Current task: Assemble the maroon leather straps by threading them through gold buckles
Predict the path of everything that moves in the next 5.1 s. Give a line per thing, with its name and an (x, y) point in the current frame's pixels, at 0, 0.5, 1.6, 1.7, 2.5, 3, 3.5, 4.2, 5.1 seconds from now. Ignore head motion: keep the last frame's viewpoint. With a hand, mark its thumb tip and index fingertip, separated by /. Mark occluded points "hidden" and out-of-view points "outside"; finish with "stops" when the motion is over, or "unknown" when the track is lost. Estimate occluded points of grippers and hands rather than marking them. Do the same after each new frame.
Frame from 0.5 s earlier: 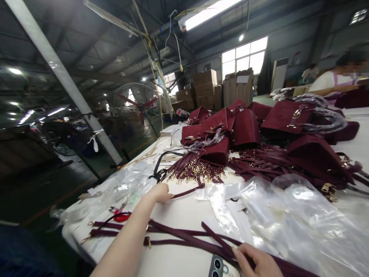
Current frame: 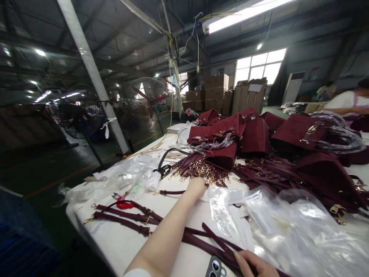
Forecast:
long maroon leather strap: hidden hidden hidden (284, 265) (311, 265) (313, 266) (311, 267) (311, 276) outside
short maroon strap with gold buckle: (180, 192) (180, 202) (210, 224) (217, 229) (223, 239) (222, 237) (229, 242) (224, 239) (232, 241)
left hand: (208, 187)/(204, 184) (209, 195)/(204, 194) (231, 206)/(230, 208) (242, 216)/(239, 218) (274, 253)/(267, 257) (268, 248)/(268, 238) (273, 257)/(277, 254) (277, 265)/(270, 251) (289, 276)/(281, 264)

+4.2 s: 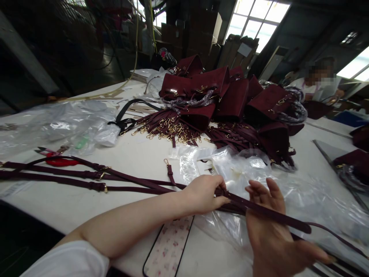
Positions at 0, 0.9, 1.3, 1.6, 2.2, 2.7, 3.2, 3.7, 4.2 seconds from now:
long maroon leather strap: (254, 208) (251, 210) (247, 212) (249, 210) (241, 207) (230, 202) (244, 191) (252, 187) (249, 184)
short maroon strap with gold buckle: (187, 189) (195, 190) (198, 193) (197, 192) (199, 194) (195, 194) (277, 209) (299, 217) (294, 216)
left hand: (229, 202)/(225, 194) (237, 209)/(232, 201) (240, 218)/(230, 208) (236, 211)/(233, 203) (239, 214)/(235, 202) (233, 195)/(236, 176) (199, 184)/(203, 182) (203, 183)/(198, 184) (217, 188)/(211, 191)

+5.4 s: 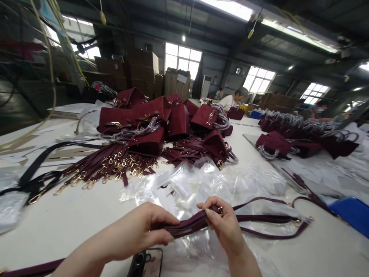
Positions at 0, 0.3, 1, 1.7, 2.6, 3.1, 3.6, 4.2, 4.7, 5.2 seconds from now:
long maroon leather strap: (195, 222) (192, 227) (186, 227) (202, 228) (163, 235) stops
short maroon strap with gold buckle: (190, 229) (185, 233) (173, 227) (161, 235) outside stops
long maroon leather strap: hidden hidden hidden hidden hidden (152, 165) (173, 163) (164, 177) (170, 196) (235, 210)
left hand: (172, 242)/(181, 240) (176, 248)/(188, 239) (177, 238)/(185, 223) (180, 228)/(184, 226) (139, 178)/(135, 181) (154, 164)/(149, 163) (177, 184)/(174, 193) (189, 220)/(193, 214) (102, 205)/(96, 211) (153, 207)/(142, 218)
right hand: (205, 210)/(203, 210) (207, 209)/(205, 211) (192, 223)/(191, 218) (190, 223)/(187, 218) (190, 216)/(193, 218) unknown

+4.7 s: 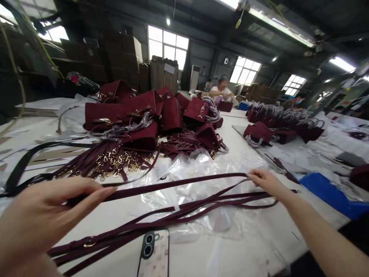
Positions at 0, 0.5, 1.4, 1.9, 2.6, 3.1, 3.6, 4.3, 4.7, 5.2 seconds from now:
long maroon leather strap: (173, 183) (228, 188) (194, 202) (196, 203) (199, 205) (193, 201) (194, 201) (197, 202) (200, 192) (209, 191)
short maroon strap with gold buckle: hidden hidden hidden hidden (131, 179) (136, 183) (151, 195) (147, 213) (156, 218) (148, 218)
left hand: (117, 194)/(111, 200) (159, 194)/(150, 204) (175, 184)/(175, 191) (198, 151)/(196, 148) (151, 174)/(144, 176) (159, 177)/(156, 183) (172, 177)/(171, 184) (179, 181)/(179, 188) (196, 201)/(193, 201) (187, 194)/(191, 186)
right hand: (246, 178)/(250, 184) (261, 156)/(263, 160) unknown

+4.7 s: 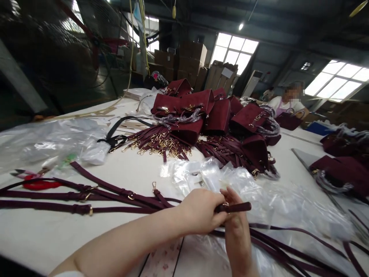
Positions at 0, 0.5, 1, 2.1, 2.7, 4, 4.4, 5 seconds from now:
long maroon leather strap: (234, 209) (237, 212) (241, 212) (242, 212) (234, 216) (235, 200) (234, 196) (228, 209)
short maroon strap with gold buckle: (182, 208) (175, 203) (174, 202) (181, 203) (186, 205) (277, 225) (266, 224) (248, 223)
left hand: (226, 216)/(221, 214) (218, 202)/(224, 196) (221, 204)/(224, 199) (228, 216)/(223, 207) (236, 225)/(230, 214) (186, 197)/(189, 194) (193, 182)/(199, 187) (202, 203)/(208, 196)
right hand: (231, 211)/(229, 192) (254, 208)/(242, 201) (262, 210)/(247, 203) (316, 235)/(256, 205) (235, 204)/(230, 211) (281, 215)/(279, 214) unknown

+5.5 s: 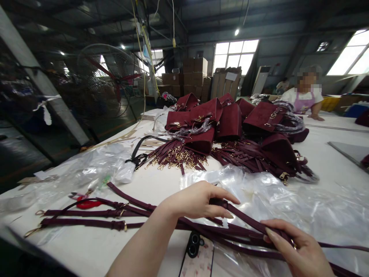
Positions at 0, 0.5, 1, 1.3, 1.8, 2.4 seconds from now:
long maroon leather strap: (251, 222) (256, 234) (247, 242) (235, 232) (227, 230) (227, 230)
short maroon strap with gold buckle: (271, 237) (228, 225) (214, 214) (161, 186) (136, 200) (136, 200)
maroon leather strap with gold clasp: hidden hidden hidden hidden (179, 162) (206, 171)
left hand: (233, 220)/(241, 205) (251, 245)/(248, 232) (233, 226)/(224, 220) (173, 176)/(169, 171) (183, 171)/(179, 170) (227, 191)/(216, 196)
right hand: (266, 232)/(261, 225) (251, 230)/(251, 225) (251, 227)/(248, 233) (239, 226)/(240, 230) (234, 224)/(236, 230) (244, 221)/(246, 203)

